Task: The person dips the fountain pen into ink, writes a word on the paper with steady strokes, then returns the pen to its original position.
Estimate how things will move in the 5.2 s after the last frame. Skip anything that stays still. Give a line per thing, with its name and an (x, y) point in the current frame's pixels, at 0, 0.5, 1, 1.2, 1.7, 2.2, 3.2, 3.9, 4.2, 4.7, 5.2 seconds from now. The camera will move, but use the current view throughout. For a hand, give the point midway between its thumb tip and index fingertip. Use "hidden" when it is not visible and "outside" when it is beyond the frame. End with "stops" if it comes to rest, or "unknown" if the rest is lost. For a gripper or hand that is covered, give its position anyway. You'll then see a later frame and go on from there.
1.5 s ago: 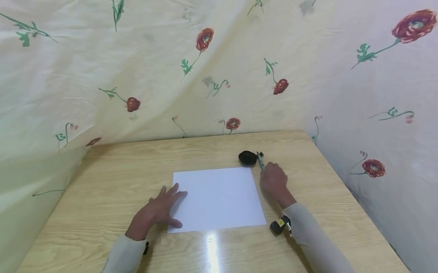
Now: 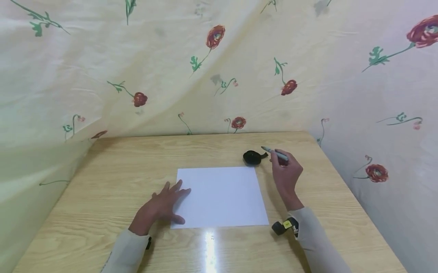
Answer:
grey fountain pen: (276, 153) (271, 155) (272, 159) (271, 161) (262, 156) (259, 154) (260, 153) (233, 158) (217, 163) (202, 172) (201, 173)
right hand: (282, 151) (277, 154) (275, 152) (271, 154) (263, 156) (260, 156) (256, 151) (229, 156) (214, 163) (200, 174) (200, 174)

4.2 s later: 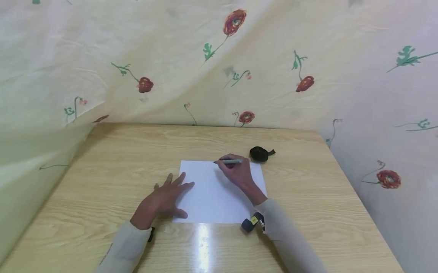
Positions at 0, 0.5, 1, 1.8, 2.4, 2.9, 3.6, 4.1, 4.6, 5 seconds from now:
grey fountain pen: (229, 162) (213, 171) (211, 172) (211, 172) (217, 172) (222, 172) (234, 172) (245, 172) (255, 173) (262, 173)
right hand: (225, 161) (211, 173) (209, 173) (210, 174) (216, 173) (221, 173) (232, 174) (242, 174) (253, 174) (259, 175)

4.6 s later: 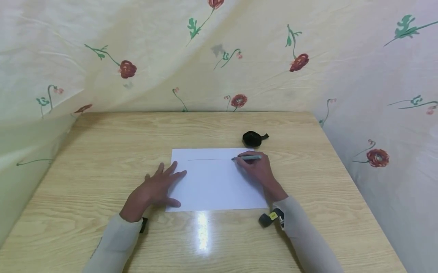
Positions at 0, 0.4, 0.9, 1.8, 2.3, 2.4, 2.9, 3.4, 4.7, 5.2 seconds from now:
grey fountain pen: (246, 158) (253, 158) (252, 159) (225, 154) (225, 154) (225, 155) (224, 154) (224, 154) (223, 159) (222, 163)
right hand: (244, 159) (250, 160) (249, 160) (224, 153) (224, 153) (223, 154) (223, 154) (223, 154) (222, 158) (221, 161)

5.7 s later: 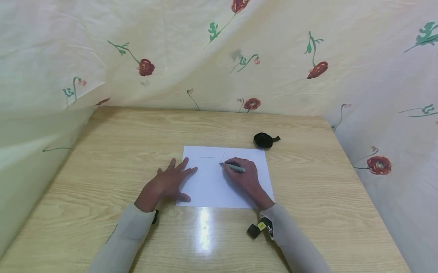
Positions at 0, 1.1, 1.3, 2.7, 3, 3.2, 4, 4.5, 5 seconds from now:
grey fountain pen: (233, 167) (218, 181) (212, 187) (232, 167) (232, 167) (233, 167) (234, 170) (236, 173) (243, 180)
right hand: (231, 165) (215, 180) (209, 186) (231, 164) (231, 164) (231, 164) (233, 166) (235, 170) (241, 177)

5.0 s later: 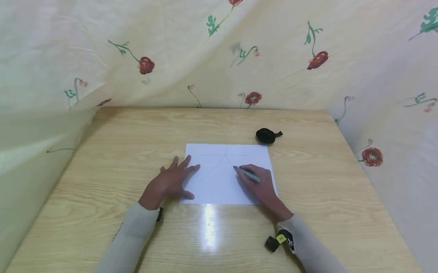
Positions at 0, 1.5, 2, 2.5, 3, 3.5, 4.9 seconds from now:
grey fountain pen: (247, 174) (259, 184) (260, 186) (260, 186) (264, 181) (277, 170) (287, 145)
right hand: (245, 171) (255, 181) (257, 182) (256, 182) (261, 177) (276, 164) (293, 142)

